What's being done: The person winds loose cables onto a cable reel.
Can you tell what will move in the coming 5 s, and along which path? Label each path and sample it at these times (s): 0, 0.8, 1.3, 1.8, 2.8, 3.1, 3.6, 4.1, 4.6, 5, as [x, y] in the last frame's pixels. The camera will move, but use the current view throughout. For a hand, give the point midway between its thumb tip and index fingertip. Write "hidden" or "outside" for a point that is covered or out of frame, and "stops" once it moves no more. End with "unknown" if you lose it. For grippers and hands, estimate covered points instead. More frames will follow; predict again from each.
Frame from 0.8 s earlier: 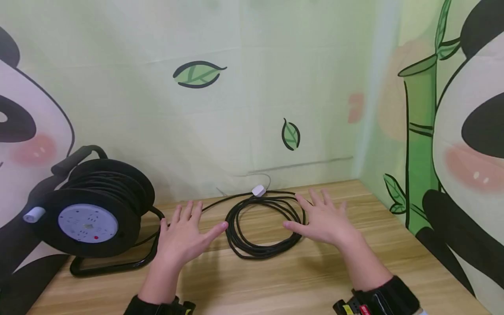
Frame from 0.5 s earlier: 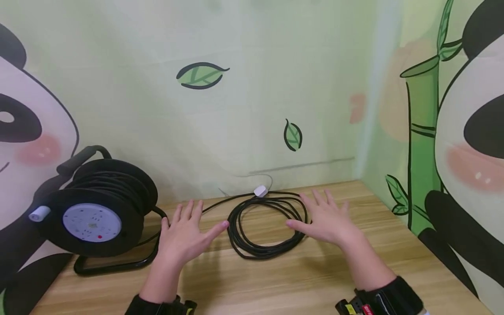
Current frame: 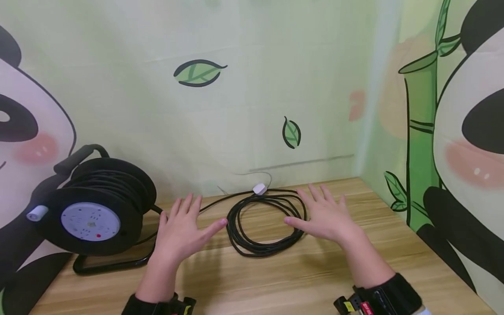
black cable reel: [100, 209] [100, 209] [100, 209] [100, 209] [106, 211] [106, 211] [111, 216] [115, 225] stops
left hand: [212, 202] [194, 189] [153, 163] [110, 146] [90, 165] [90, 163] [97, 168] [102, 172] [103, 169] [101, 174]
right hand: [286, 199] [263, 206] [254, 210] [244, 213] unknown

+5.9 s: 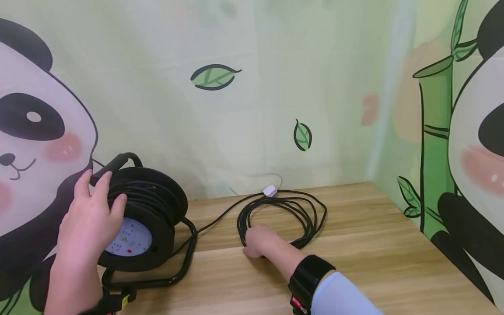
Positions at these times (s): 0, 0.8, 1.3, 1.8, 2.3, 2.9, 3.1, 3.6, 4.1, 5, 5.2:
coiled black cable with white plug: [280, 224] [285, 225] [300, 225] [322, 224] [343, 225] stops
left hand: [125, 181] [119, 172] [119, 172] [119, 172] [120, 172] [120, 172] [116, 172] [92, 197] [83, 211] [83, 220] [82, 221]
right hand: [248, 241] [261, 243] [281, 242] [313, 244] [340, 245] [339, 244] [326, 231] [272, 211] [231, 220] [202, 234] [203, 234]

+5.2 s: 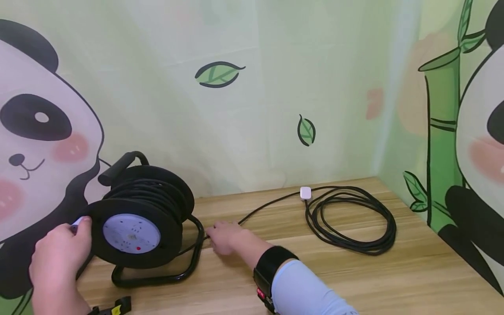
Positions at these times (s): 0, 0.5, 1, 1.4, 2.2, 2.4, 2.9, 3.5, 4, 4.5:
left hand: [92, 220] [91, 223] [90, 223] [89, 222] [89, 223] [89, 222] [91, 217] [98, 210] [112, 205] [132, 205]
right hand: [210, 231] [219, 212] [228, 201] [255, 191] [288, 187] [289, 188] [287, 197] [275, 203] [264, 205] [255, 211]

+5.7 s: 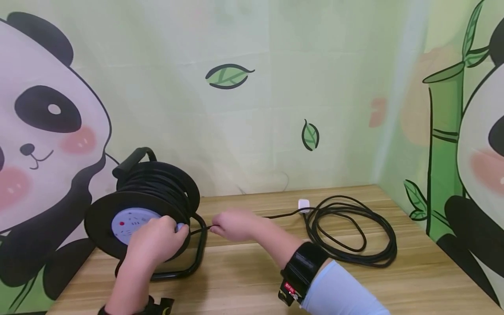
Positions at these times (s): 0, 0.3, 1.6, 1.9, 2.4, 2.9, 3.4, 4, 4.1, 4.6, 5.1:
left hand: [182, 229] [185, 238] [185, 235] [185, 237] [185, 238] [185, 237] [182, 244] [167, 258] [163, 259] [141, 260] [119, 251]
right hand: [216, 226] [205, 230] [246, 205] [277, 189] [290, 186] [290, 186] [285, 189] [270, 198] [267, 199] [249, 206] [228, 211]

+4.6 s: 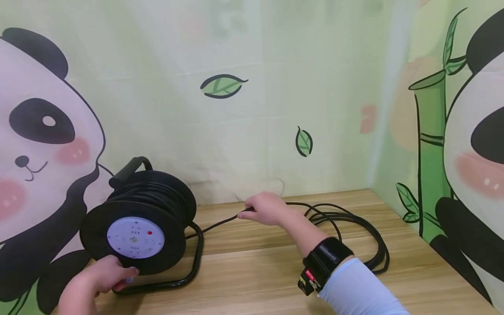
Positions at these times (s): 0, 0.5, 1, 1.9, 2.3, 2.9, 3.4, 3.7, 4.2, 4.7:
left hand: [137, 269] [115, 260] [101, 243] [103, 227] stops
right hand: [245, 212] [224, 218] [204, 224] [203, 225] [221, 216] [275, 195] [288, 186] [299, 184] [297, 185] [298, 189]

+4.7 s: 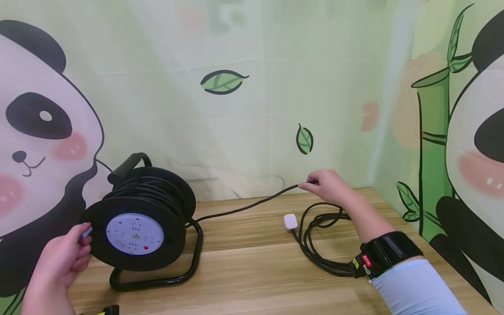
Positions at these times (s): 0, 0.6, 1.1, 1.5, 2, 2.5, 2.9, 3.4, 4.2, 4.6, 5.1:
coiled black cable with white plug: [339, 238] [339, 238] [338, 239] [338, 240] [339, 240] [340, 239] [337, 240] [324, 242] stops
left hand: [102, 224] [98, 218] [108, 210] [115, 211] [132, 206] [155, 207] [178, 224] [187, 242] stops
right hand: [298, 187] [295, 190] [284, 196] [275, 199] [269, 202] [256, 210] [235, 221] [205, 235] [210, 235] [236, 220] [279, 195]

